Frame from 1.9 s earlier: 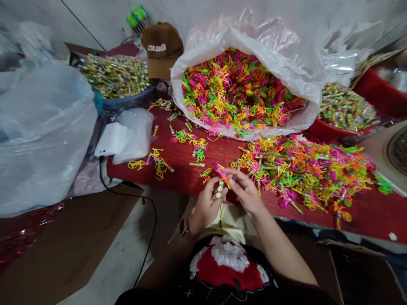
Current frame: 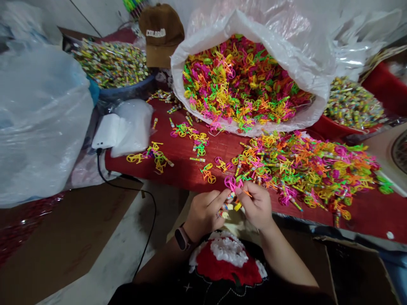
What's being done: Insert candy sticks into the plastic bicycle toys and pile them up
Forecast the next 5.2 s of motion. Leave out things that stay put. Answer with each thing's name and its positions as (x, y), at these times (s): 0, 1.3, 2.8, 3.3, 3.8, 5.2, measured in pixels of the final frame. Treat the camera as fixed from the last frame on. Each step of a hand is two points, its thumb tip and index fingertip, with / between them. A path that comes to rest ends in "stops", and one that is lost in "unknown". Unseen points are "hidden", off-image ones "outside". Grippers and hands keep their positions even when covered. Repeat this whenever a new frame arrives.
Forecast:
pink and yellow bicycle toy: (223, 164) (222, 157) (223, 187) hidden hidden hidden
orange and yellow bicycle toy: (208, 173) (208, 173) (208, 173) (208, 173) (207, 172) (218, 186)
handful of candy sticks: (227, 209) hidden (216, 196) (192, 177) (171, 176) (208, 193)
right hand: (236, 187)/(241, 204) (222, 164)/(218, 157) (229, 183)/(220, 173) (278, 140)/(276, 133) (206, 179)/(208, 171) (218, 182)/(226, 189)

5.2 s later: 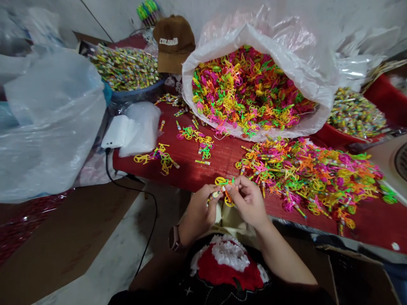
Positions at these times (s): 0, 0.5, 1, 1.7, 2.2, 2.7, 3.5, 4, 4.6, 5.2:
yellow, pink and green bicycle toy: (205, 141) (205, 141) (205, 141) (214, 148) (227, 190) (236, 195) hidden hidden hidden hidden
green and pink bicycle toy: (205, 152) (205, 152) (205, 152) (205, 152) (205, 152) (205, 152) (205, 152) (202, 157) (213, 177) (222, 183)
wrapped candy stick: (203, 162) (203, 162) (201, 162) (198, 167) (213, 190) (229, 196) hidden hidden hidden hidden
left hand: (218, 194)/(221, 194) (222, 200)/(224, 202) (204, 174)/(208, 164) (198, 170)/(201, 169) (222, 191)/(222, 193) (226, 201)/(230, 197) (214, 187)/(217, 180) unknown
right hand: (227, 186)/(233, 193) (230, 187)/(233, 196) (268, 151)/(279, 152) (218, 149)/(215, 148) (227, 185)/(227, 171) (237, 188)/(233, 181) (274, 158)/(276, 153) (209, 160)/(201, 152) (216, 173)/(223, 183) (226, 186)/(233, 195)

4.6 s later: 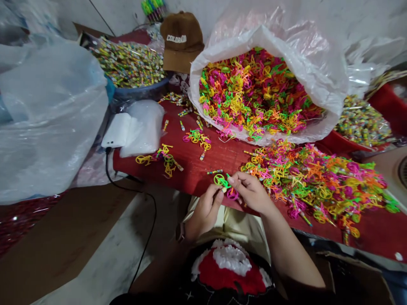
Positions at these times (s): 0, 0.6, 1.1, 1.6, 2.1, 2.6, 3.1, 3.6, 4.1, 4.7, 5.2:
green and pink bicycle toy: (226, 186) (231, 191) (244, 186) hidden hidden hidden hidden hidden hidden hidden hidden
yellow bicycle toy with pink wheel: (205, 142) (205, 142) (205, 142) (205, 142) (219, 137) (249, 192) (244, 205) (255, 197) (249, 205) (247, 205) (246, 208)
wrapped candy stick: (203, 155) (203, 155) (203, 155) (203, 155) (199, 170) (234, 200) (231, 206) (237, 199) (234, 205) (236, 209) (244, 212)
left hand: (222, 192)/(226, 190) (225, 196)/(229, 199) (228, 192)/(233, 189) (205, 163)/(210, 158) (205, 169)/(206, 173) (241, 203)/(240, 207) (239, 206)/(239, 209) (235, 203)/(236, 199) (238, 208)/(240, 204) (238, 214)/(243, 206) (241, 218)/(249, 214)
right hand: (226, 180)/(232, 190) (235, 193)/(242, 203) (249, 187)/(256, 197) (216, 144)/(211, 141) (217, 144)/(218, 146) (247, 192)/(245, 200) (237, 218)/(240, 211) (260, 196)/(260, 214) (257, 201)/(257, 221) (257, 204)/(256, 222) (254, 201)/(259, 223)

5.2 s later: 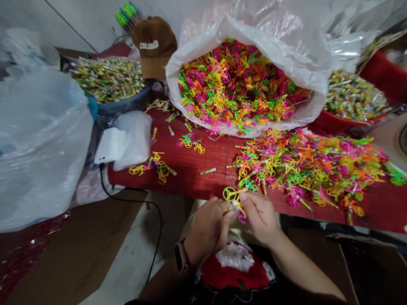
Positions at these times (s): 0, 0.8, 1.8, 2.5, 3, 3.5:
yellow and green bicycle toy: (195, 145) (195, 145) (216, 163) (229, 191) (233, 192) hidden
wrapped candy stick: (208, 171) (208, 172) (207, 175) (224, 190) (229, 193) hidden
left hand: (229, 213)/(236, 208) (208, 178)/(208, 171) (205, 180)/(209, 176) (222, 195)/(229, 191) (226, 200)/(234, 193) (185, 152)/(184, 145)
right hand: (240, 194)/(247, 215) (270, 147)/(285, 141) (214, 159)/(217, 157) (228, 181)/(230, 181) (230, 178)/(233, 181) (232, 161)/(235, 149)

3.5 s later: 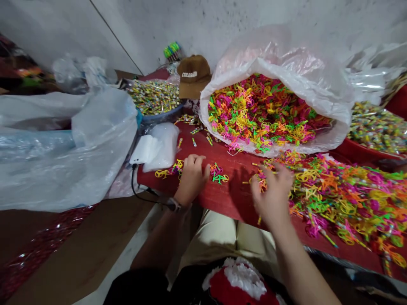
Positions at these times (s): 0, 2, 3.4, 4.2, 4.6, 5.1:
green bicycle toy with yellow and pink wheels: (220, 178) (219, 178) (244, 194) (265, 200) (269, 212) (275, 227)
bunch of wrapped candy sticks: hidden hidden hidden (231, 212) (222, 211) (238, 220)
left hand: (207, 164)/(206, 158) (225, 141)/(225, 134) (219, 149)/(218, 149) (247, 211)/(237, 212) (238, 206)/(228, 210) (258, 222)/(246, 224)
right hand: (252, 178)/(255, 167) (217, 191)/(215, 180) (241, 193)/(238, 188) (264, 203)/(266, 194) (267, 217)/(270, 206) (276, 221)/(267, 222)

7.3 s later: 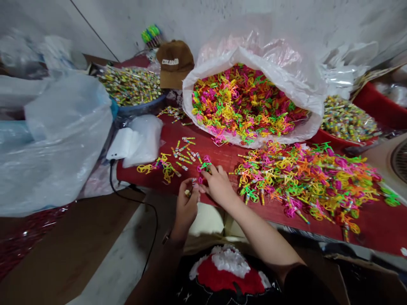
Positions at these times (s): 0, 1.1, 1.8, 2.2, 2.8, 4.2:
orange bicycle toy with pink wheels: (202, 176) (232, 200) (230, 204) (227, 199) (226, 200) hidden
green bicycle toy with pink wheels: (206, 164) (206, 164) (206, 164) (206, 164) (206, 164) (216, 189)
bunch of wrapped candy sticks: (188, 191) (215, 210) (216, 215) (215, 210) (212, 211) (204, 187)
left hand: (199, 183)/(195, 181) (227, 205)/(233, 202) (223, 207)/(230, 209) (221, 202)/(227, 203) (221, 202)/(226, 207) (201, 190)/(207, 188)
right hand: (205, 182)/(201, 173) (230, 191)/(236, 203) (228, 200)/(236, 208) (232, 194)/(231, 202) (229, 199)/(234, 207) (217, 194)/(223, 197)

